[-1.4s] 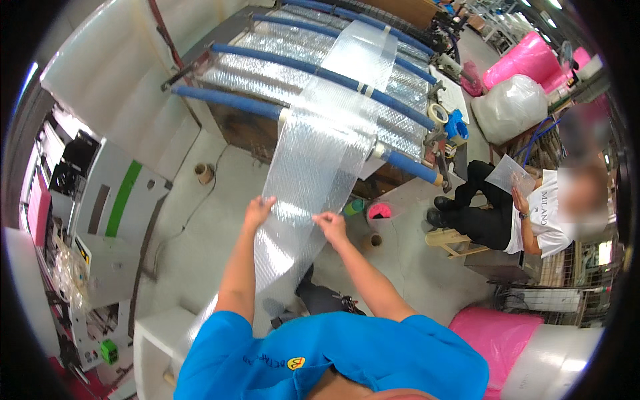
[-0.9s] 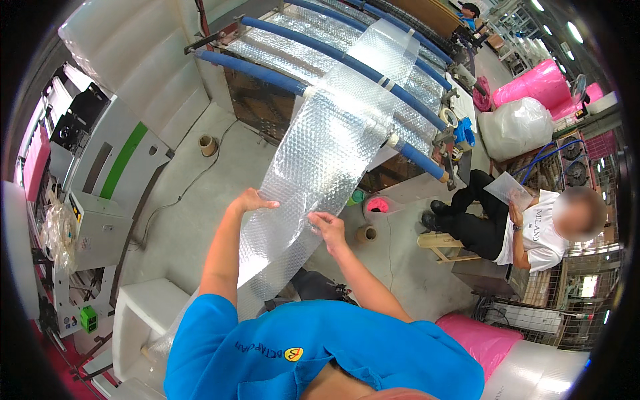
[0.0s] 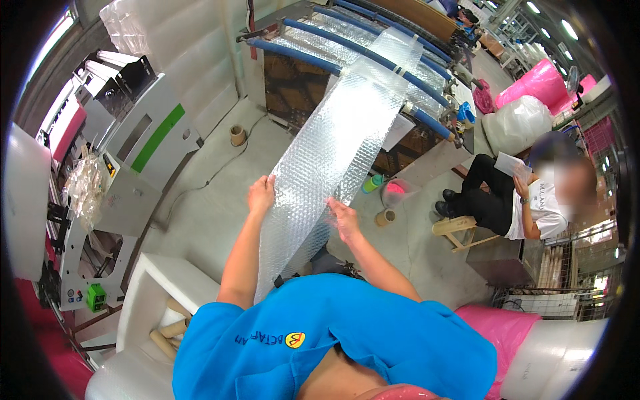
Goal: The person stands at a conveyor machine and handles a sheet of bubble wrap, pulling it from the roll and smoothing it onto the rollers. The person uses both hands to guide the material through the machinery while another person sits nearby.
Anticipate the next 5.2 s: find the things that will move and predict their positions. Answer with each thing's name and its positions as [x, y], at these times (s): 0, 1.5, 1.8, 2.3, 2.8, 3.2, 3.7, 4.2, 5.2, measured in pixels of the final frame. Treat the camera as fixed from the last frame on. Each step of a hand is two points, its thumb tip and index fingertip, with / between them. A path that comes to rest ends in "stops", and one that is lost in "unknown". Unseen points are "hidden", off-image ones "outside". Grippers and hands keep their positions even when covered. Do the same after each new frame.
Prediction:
long clear bubble wrap sheet: [320, 160] [346, 132] [349, 121] [337, 142] [330, 154] [331, 159] [338, 147] [346, 136] [341, 149]
left hand: [273, 176]/[269, 185] [311, 154]/[301, 156] [319, 135]/[307, 137] [287, 183]/[272, 181] [269, 163]/[267, 172] [271, 172]/[270, 181] [275, 183]/[272, 193] [291, 162]/[286, 172] [295, 194]/[276, 191]
right hand: [334, 199]/[328, 202] [344, 166]/[345, 170] [353, 148]/[355, 153] [319, 203]/[324, 208] [331, 192]/[332, 198] [323, 208]/[323, 209] [319, 214]/[320, 217] [330, 190]/[332, 194] [323, 209]/[322, 209]

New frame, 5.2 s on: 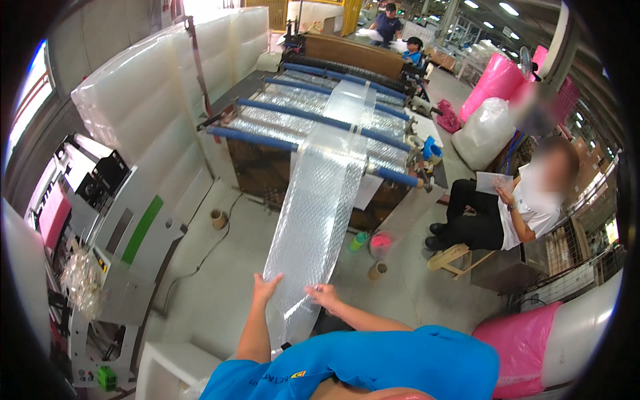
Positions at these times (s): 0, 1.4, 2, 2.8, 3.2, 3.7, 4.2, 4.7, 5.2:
long clear bubble wrap sheet: [314, 225] [307, 220] [310, 207] [315, 213] [309, 225] [303, 240] [295, 239] [310, 245] [315, 216]
left hand: [279, 277]/[261, 276] [272, 281]/[262, 281] [277, 257]/[266, 258] [288, 246]/[276, 248] [281, 262]/[270, 262] [268, 287]/[255, 282] [257, 287]/[251, 285] [270, 281]/[264, 286] [275, 244]/[269, 254]
right hand: [309, 286]/[308, 286] [305, 292]/[309, 293] [309, 267]/[313, 268] [315, 254]/[319, 254] [314, 263]/[321, 266] [306, 281]/[313, 283] [308, 284]/[312, 286] [319, 282]/[322, 283] [325, 238]/[327, 240]

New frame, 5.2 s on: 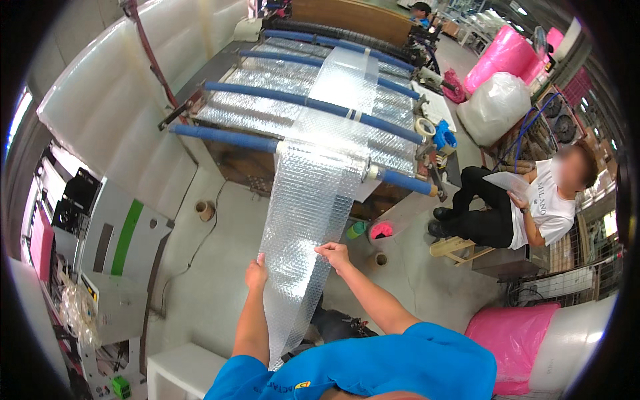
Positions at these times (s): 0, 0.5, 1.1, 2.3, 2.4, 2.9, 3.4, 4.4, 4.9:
long clear bubble wrap sheet: [305, 220] [302, 221] [284, 260] [297, 232] [298, 233] [300, 219] [299, 219] [282, 275] [292, 253]
left hand: [261, 255]/[257, 263] [262, 262]/[254, 265] [242, 314]/[228, 311] [251, 299]/[248, 300] [253, 304]/[248, 307] [263, 258]/[259, 261] [261, 254]/[255, 256] [235, 310]/[228, 306] [242, 303]/[239, 304]
right hand: [317, 249]/[319, 251] [316, 237]/[320, 235] [285, 323]/[291, 322] [293, 310]/[300, 312] [294, 315]/[301, 317] [308, 264]/[314, 264] [312, 253]/[318, 246] [290, 313]/[293, 311] [295, 308]/[300, 308]

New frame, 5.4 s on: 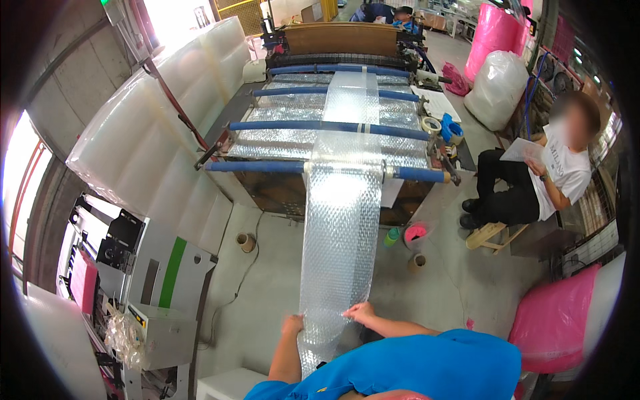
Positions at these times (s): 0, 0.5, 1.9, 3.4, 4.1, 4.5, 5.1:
long clear bubble wrap sheet: [338, 245] [339, 221] [314, 293] [341, 228] [336, 245] [328, 266] [332, 265]
left hand: [301, 313]/[296, 315] [305, 267]/[302, 271] [269, 321]/[273, 326] [314, 274]/[307, 277] [313, 293]/[294, 292] [293, 307]/[283, 305] [293, 306]/[288, 310]
right hand: [344, 313]/[349, 313] [351, 260]/[355, 260] [345, 318]/[344, 317] [353, 271]/[355, 272] [349, 283]/[352, 278] [343, 311]/[347, 312] [344, 310]/[350, 313]

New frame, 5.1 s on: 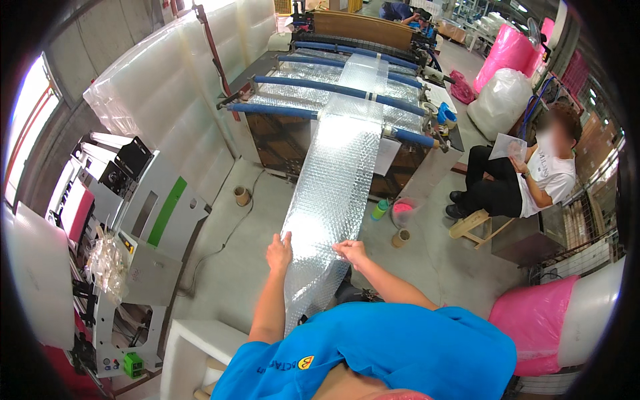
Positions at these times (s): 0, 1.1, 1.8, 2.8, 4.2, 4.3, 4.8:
long clear bubble wrap sheet: [328, 200] [336, 176] [336, 163] [334, 173] [337, 171] [337, 165] [340, 158]
left hand: [287, 234]/[281, 241] [299, 219]/[294, 225] [309, 194]/[295, 197] [310, 220]/[299, 217] [326, 217]/[310, 206] [325, 205]/[306, 195] [318, 201]/[310, 204]
right hand: [334, 247]/[338, 251] [335, 233]/[339, 236] [345, 191]/[347, 193] [340, 212]/[342, 213] [347, 192]/[349, 194] [348, 181]/[349, 183] [350, 163]/[353, 167]

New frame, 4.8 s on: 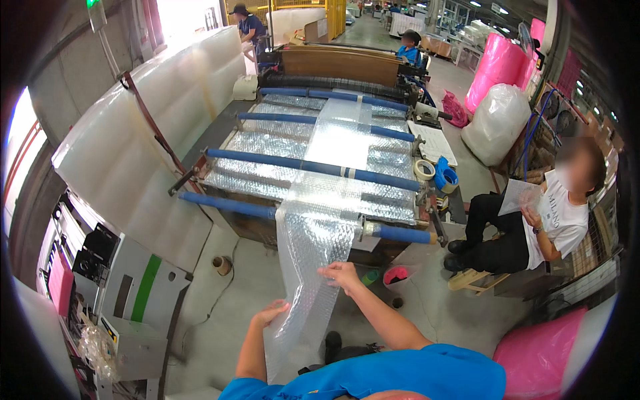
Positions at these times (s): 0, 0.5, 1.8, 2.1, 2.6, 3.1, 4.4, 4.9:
long clear bubble wrap sheet: [312, 255] [303, 267] [311, 265] [309, 260] [311, 238] [304, 270] [298, 316] [307, 293]
left hand: [290, 306]/[284, 302] [280, 301]/[265, 290] [273, 302]/[269, 306] [274, 288]/[271, 294] [289, 245]/[276, 244] [284, 325]/[273, 321] [264, 348]/[263, 351] [275, 347]/[270, 351]
right hand: [321, 271]/[326, 273] [314, 289]/[316, 290] [322, 306]/[326, 308] [322, 294]/[327, 294] [328, 257]/[331, 254] [319, 327]/[316, 322] [313, 360]/[316, 358] [318, 358]/[320, 357]

